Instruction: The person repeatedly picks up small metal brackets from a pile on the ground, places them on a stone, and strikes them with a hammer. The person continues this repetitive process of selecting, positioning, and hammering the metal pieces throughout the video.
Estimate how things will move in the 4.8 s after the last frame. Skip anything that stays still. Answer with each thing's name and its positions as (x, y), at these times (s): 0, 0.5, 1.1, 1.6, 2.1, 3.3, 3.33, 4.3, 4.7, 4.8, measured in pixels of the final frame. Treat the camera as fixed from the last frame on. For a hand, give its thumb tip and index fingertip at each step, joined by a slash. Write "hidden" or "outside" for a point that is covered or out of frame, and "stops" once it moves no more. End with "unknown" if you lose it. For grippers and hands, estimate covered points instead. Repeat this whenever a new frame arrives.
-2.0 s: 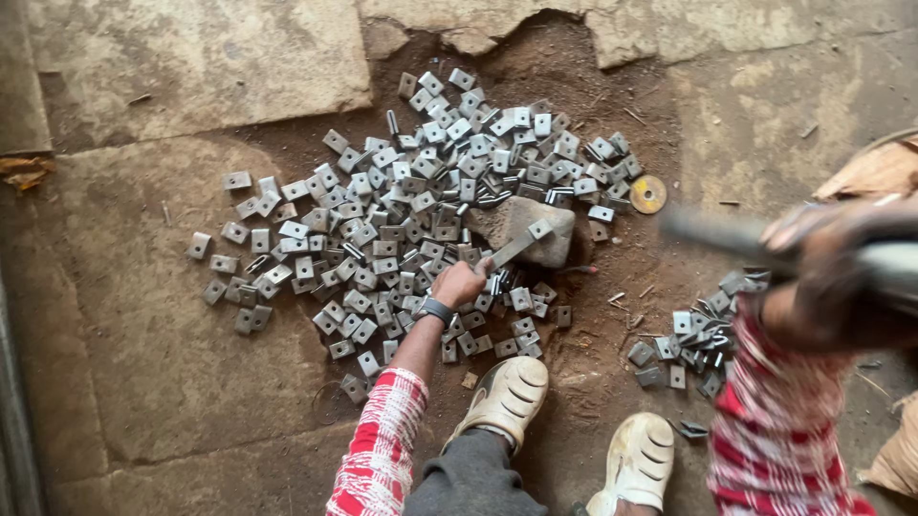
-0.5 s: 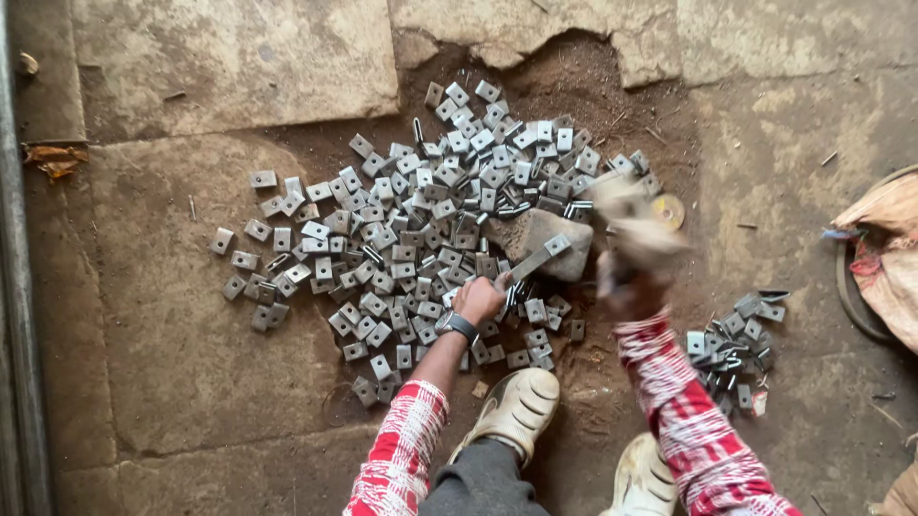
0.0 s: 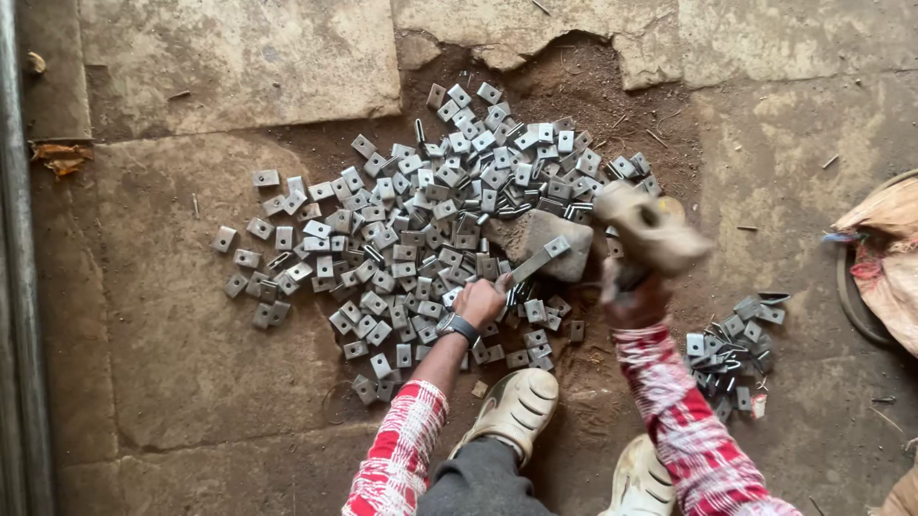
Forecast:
hammer with steel handle: (644, 247) (590, 267) (616, 265) (706, 244) (675, 227) (624, 414) (622, 429) (658, 365) stops
flat metal bar: (529, 267) (527, 272) (529, 268) (526, 268) (526, 277) (548, 236) (548, 233) (597, 268) (573, 272) (573, 272)
small metal bracket: (556, 247) (554, 249) (559, 244) (555, 243) (554, 251) (580, 199) (580, 200) hidden hidden hidden
left hand: (508, 274)/(492, 295) (504, 278)/(495, 298) (507, 284)/(500, 279) (508, 283)/(493, 295) (507, 286)/(495, 302) (516, 271)/(515, 272) (518, 267)/(517, 268) (581, 273)/(567, 279) (603, 280)/(584, 277) (606, 284)/(584, 279)
right hand: (604, 267)/(630, 251) (584, 317)/(614, 281) (592, 311)/(621, 291) (621, 255)/(655, 230) (624, 267)/(661, 239) (591, 442)/(613, 435) (589, 456)/(607, 454) (583, 376)/(595, 344) (572, 372)/(591, 317) (573, 374)/(593, 317)

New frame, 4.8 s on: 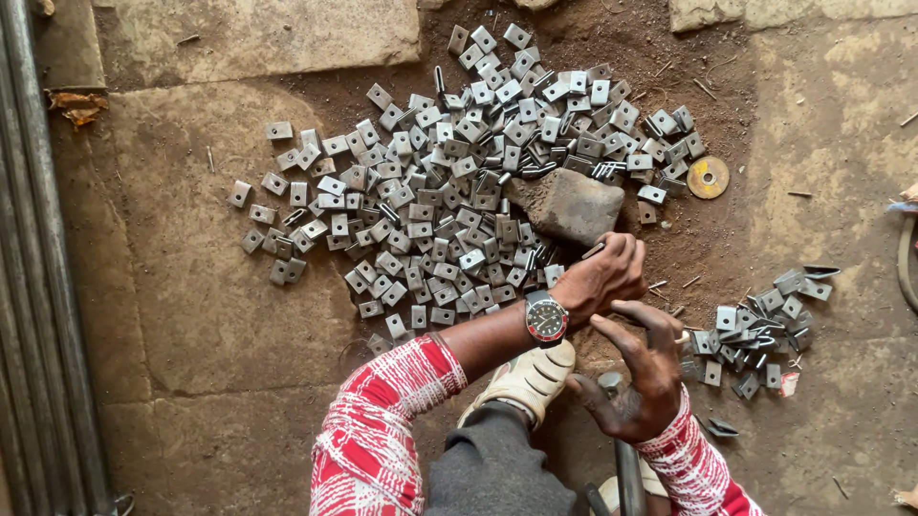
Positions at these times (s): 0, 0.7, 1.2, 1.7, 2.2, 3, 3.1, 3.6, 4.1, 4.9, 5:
flat metal bar: (592, 251) (558, 250) (556, 255) (557, 256) (561, 257) (563, 257) (554, 252) (527, 255) (513, 256) (535, 230) (535, 228)
small metal bracket: hidden hidden hidden hidden hidden hidden hidden hidden (799, 286) (583, 198) (579, 200)
left hand: (627, 267)/(603, 260) (590, 255)/(572, 265) (594, 262)/(574, 264) (595, 264)/(577, 265) (602, 266)/(582, 265) (602, 268)/(589, 264) (587, 270)/(577, 271) (499, 286)/(488, 288) (488, 287)/(482, 292) (499, 249)/(494, 262) (500, 247)/(494, 259)
right hand: (569, 374)/(598, 318) (603, 346)/(622, 308) (575, 369)/(589, 331) (567, 370)/(580, 333) (542, 396)/(549, 353) (530, 392)/(541, 347) (554, 373)/(565, 336) (779, 312)/(814, 307) (781, 283)/(810, 283) (581, 210)/(586, 184) (581, 205)/(584, 188)

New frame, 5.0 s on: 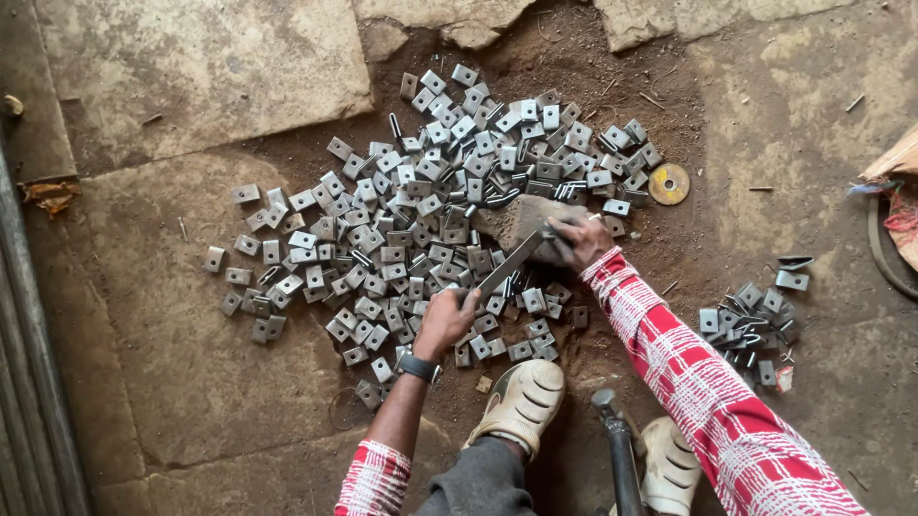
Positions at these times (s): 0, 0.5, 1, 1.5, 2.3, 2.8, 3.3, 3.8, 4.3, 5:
hammer with steel handle: (620, 439) (620, 439) (620, 439) (620, 439) (871, 298) (604, 195) (599, 220) (749, 231) (684, 203) (601, 257)
flat metal bar: (508, 267) (514, 257) (513, 249) (518, 247) (520, 252) stops
left hand: (476, 290)/(473, 303) (482, 275)/(474, 297) (487, 257)/(476, 274) (496, 256)/(471, 272) (497, 262)/(478, 286) (501, 264)/(484, 282) (502, 264)/(486, 283) (503, 266)/(487, 284) stops
right hand: (551, 236)/(551, 220) (553, 227)/(552, 214) (555, 229)/(544, 216) (600, 324)/(618, 308) (658, 318)/(674, 299) (595, 253)/(628, 210) (586, 268)/(616, 235) (612, 231)/(643, 205) (620, 245)/(670, 207) (580, 301)/(609, 267)

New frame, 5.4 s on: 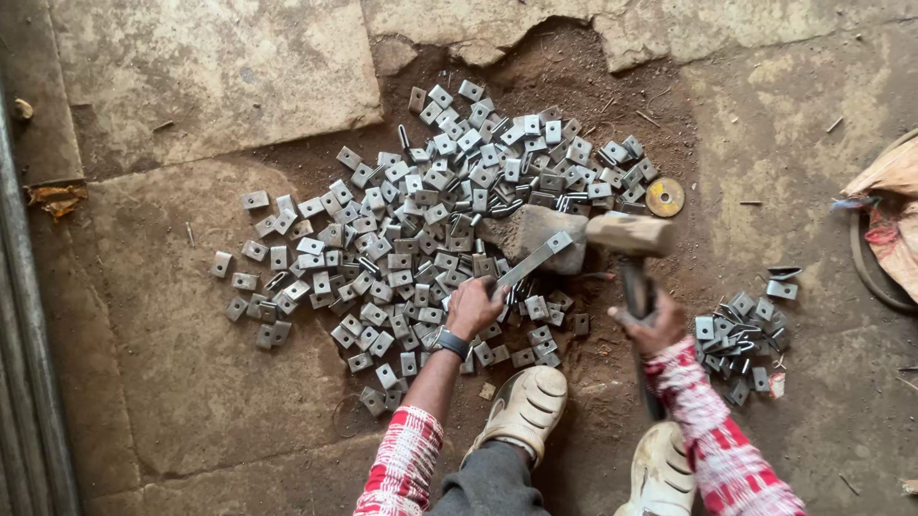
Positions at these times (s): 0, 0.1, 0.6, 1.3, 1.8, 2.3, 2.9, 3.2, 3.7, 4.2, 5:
hammer with steel handle: (631, 259) (652, 255) (597, 236) (592, 240) (594, 251) (618, 439) (620, 442) stops
flat metal bar: (528, 265) (527, 265) (527, 258) (530, 269) (527, 272) (550, 231) (553, 223) (543, 236) (522, 276) (528, 282) (530, 253)
small metal bracket: (559, 241) (559, 241) (558, 234) (558, 245) (551, 251) (572, 197) hidden hidden hidden hidden hidden
small metal bracket: hidden hidden hidden hidden hidden hidden hidden hidden hidden (645, 257) (560, 230)
left hand: (506, 287)/(496, 285) (506, 287)/(496, 286) (509, 275)/(493, 288) (512, 277)/(496, 291) (515, 278)/(499, 292) (529, 274)/(523, 264) (522, 266)/(523, 265) (527, 283)/(521, 275) (492, 315)/(498, 305) (499, 311)/(500, 322) (506, 264)/(504, 284)
right hand: (611, 303)/(634, 279) (626, 298)/(651, 271) (594, 285)/(618, 254) (595, 286)/(617, 254) (596, 307)/(618, 277) (608, 478)/(623, 473) (608, 447)/(631, 431) (658, 374)/(687, 361) (735, 298)/(755, 279) (641, 260)/(652, 246) (563, 228)/(557, 217)

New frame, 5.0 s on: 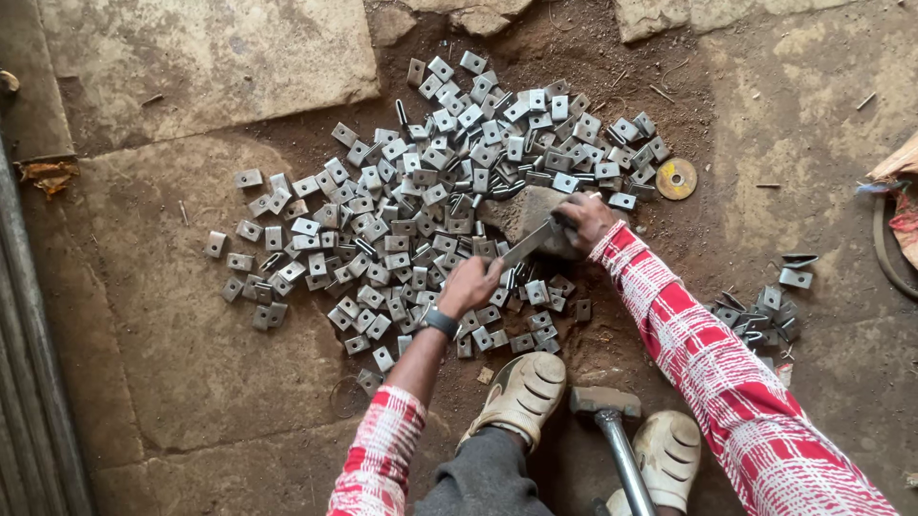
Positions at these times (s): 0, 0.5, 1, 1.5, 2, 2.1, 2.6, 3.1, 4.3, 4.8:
hammer with steel handle: (614, 433) (614, 433) (617, 415) (874, 268) (783, 154) (857, 214) (678, 193) (611, 213) (599, 265) (630, 273)
flat metal bar: (525, 248) (529, 248) (531, 253) (532, 254) stops
small metal bracket: (558, 224) (561, 228) (561, 228) (563, 229) (562, 231) (565, 232) (564, 231) (566, 228) (563, 238) (576, 234)
left hand: (499, 259)/(497, 279) (506, 256)/(486, 273) (510, 265)/(493, 284) (512, 266)/(496, 281) (514, 269)/(500, 285) (515, 271)/(501, 288) (515, 270)/(502, 285) (515, 267)/(503, 285) (515, 275)/(504, 290) (514, 277)/(503, 275)
right hand: (562, 222)/(556, 209) (599, 300)/(611, 275) (596, 432)/(603, 422) (610, 267)/(641, 234) (657, 234)/(698, 196) (636, 243)/(681, 201) (638, 257)/(676, 219) (609, 273)/(640, 237) (600, 308)/(626, 278) (616, 312)/(640, 292)

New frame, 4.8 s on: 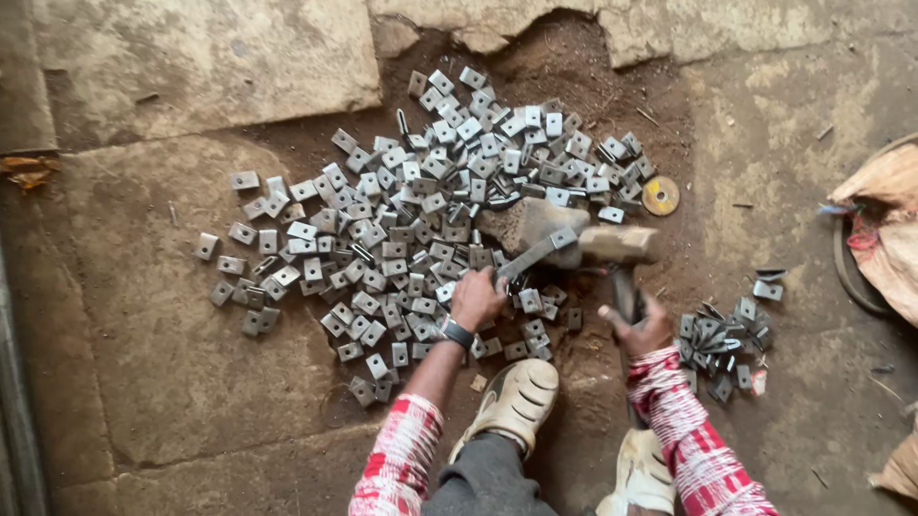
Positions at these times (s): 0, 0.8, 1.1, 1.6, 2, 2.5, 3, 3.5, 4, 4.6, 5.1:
hammer with steel handle: (621, 268) (619, 224) (617, 248) (613, 387) (616, 415) (625, 412) stops
flat metal bar: (528, 259) (527, 260) (528, 260) (537, 209) (539, 167) (529, 205) (494, 257) (510, 262) (525, 253) (515, 240) (521, 250)
small metal bracket: (564, 236) (562, 237) (561, 236) (563, 164) hidden hidden hidden hidden hidden hidden hidden
small metal bracket: hidden hidden hidden hidden hidden hidden hidden (629, 251) (560, 222) (563, 220) (553, 223)
left hand: (506, 278)/(493, 277) (506, 275)/(493, 286) (507, 273)/(494, 285) (517, 253)/(512, 252) (511, 226)/(509, 227) (507, 240)/(503, 241) (473, 302)/(482, 300) (484, 304)/(489, 296) (496, 271)/(490, 287) (484, 258)/(480, 279) (489, 262)/(486, 280)
right hand: (604, 309)/(626, 290) (607, 266)/(635, 239) (609, 264)/(624, 238) (589, 417)/(602, 405) (586, 447)/(599, 444) (597, 417)/(643, 395) (697, 315)/(713, 314) (629, 257)/(639, 241) (564, 223)/(564, 215) (561, 231)/(568, 229) (562, 229)/(559, 209)

